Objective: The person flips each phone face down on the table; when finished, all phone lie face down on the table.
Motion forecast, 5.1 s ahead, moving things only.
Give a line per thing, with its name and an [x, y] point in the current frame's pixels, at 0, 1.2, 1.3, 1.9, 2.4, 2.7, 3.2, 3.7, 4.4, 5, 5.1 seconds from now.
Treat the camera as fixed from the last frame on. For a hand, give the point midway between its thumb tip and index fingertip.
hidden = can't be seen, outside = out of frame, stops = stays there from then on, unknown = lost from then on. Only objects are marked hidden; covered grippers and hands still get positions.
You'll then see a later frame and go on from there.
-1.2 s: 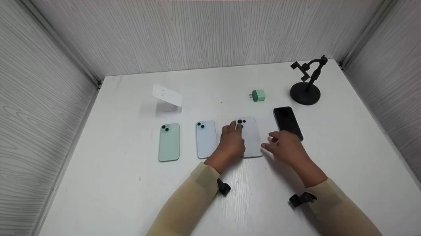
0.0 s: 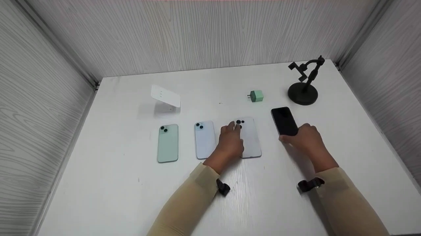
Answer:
white phone with black screen: [285, 123] [294, 131] [294, 131] [292, 131] [294, 131] [296, 131] [296, 131] [290, 130] [295, 131] stops
left hand: [237, 128] [237, 128] [237, 128] [259, 114] [292, 111] [293, 111] [291, 110] [283, 117] [280, 112] [279, 117] [279, 118]
right hand: [288, 131] [299, 134] [298, 135] [297, 135] [298, 135] [298, 135] [297, 135] [287, 143] [297, 142] [296, 137] [297, 137]

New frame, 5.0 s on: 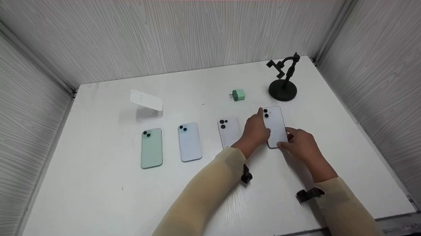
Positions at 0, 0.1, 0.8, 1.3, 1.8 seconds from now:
left hand: [261, 114] [261, 115] [262, 122] [263, 124] [260, 118]

